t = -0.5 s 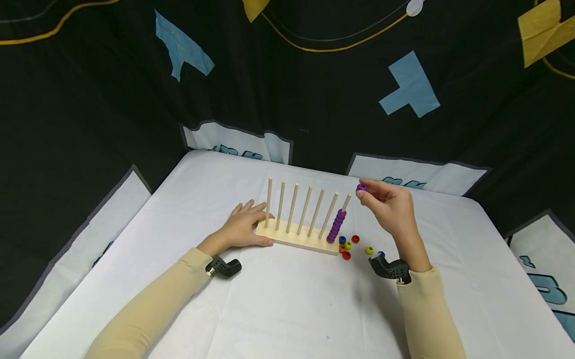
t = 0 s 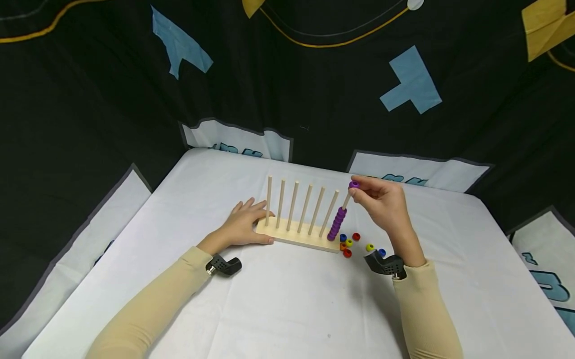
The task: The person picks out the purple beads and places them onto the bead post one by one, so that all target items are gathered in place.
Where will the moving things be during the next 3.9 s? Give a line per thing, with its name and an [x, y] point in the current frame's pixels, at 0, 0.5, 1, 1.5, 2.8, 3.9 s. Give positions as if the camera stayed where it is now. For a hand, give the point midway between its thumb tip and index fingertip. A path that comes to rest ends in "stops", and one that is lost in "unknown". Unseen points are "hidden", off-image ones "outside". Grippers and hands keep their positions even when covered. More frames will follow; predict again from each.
purple bead: [354, 185] [352, 186] [350, 189] [350, 192] [349, 194] [344, 205]

